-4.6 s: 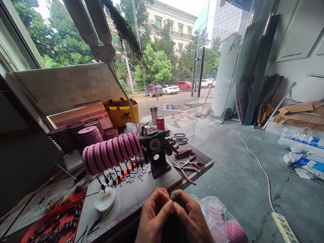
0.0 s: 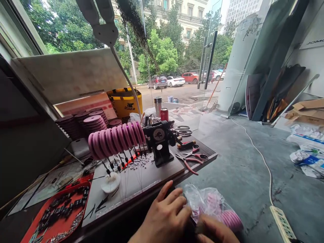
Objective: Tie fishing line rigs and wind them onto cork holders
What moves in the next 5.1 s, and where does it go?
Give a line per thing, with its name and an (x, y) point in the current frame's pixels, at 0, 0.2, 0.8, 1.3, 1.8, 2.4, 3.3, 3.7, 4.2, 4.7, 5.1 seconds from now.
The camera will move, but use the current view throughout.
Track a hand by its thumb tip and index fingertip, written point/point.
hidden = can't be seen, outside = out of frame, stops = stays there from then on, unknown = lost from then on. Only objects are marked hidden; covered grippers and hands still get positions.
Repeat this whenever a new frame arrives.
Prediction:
left hand: (186, 214)/(191, 213) (185, 200)/(183, 211) (172, 174)/(174, 182) (177, 176)/(179, 180) (176, 179)/(180, 184) (170, 175)/(172, 181) (171, 177)/(174, 185) (176, 182)/(174, 193) (174, 182)/(173, 182) (171, 179)/(171, 186) (171, 178)/(170, 184)

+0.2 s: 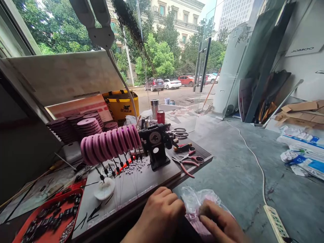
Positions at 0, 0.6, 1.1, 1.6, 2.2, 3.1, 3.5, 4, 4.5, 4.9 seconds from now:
left hand: (184, 205)/(182, 216) (171, 178)/(173, 186) (175, 180)/(178, 184) (174, 183)/(179, 188) (169, 179)/(171, 185) (169, 181)/(172, 189) (175, 186)/(173, 197) (173, 187)/(171, 187) (170, 183)/(169, 191) (170, 183)/(168, 189)
right hand: (202, 215)/(208, 228) (192, 182)/(191, 190) (175, 177)/(180, 183) (173, 180)/(176, 185) (169, 175)/(170, 183) (169, 179)/(175, 184) (169, 180)/(175, 185) (168, 181)/(173, 192) (173, 183)/(173, 190) (171, 185)/(168, 191)

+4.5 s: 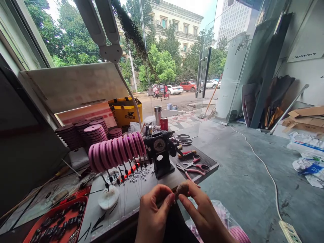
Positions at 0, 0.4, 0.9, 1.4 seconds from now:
thin fishing line: (175, 194) (174, 193) (175, 193) (184, 213)
left hand: (175, 193)/(175, 201) (175, 192)/(174, 198) (178, 192)/(175, 200) (183, 214)/(185, 216)
right hand: (179, 193)/(178, 200) (177, 194)/(174, 200) (181, 195)/(175, 196) (188, 213)/(189, 224)

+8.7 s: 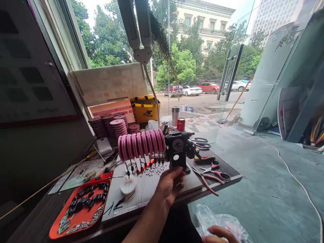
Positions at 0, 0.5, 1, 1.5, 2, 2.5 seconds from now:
thin fishing line: (183, 173) (185, 172) (181, 171) (182, 171) (177, 163) (180, 164)

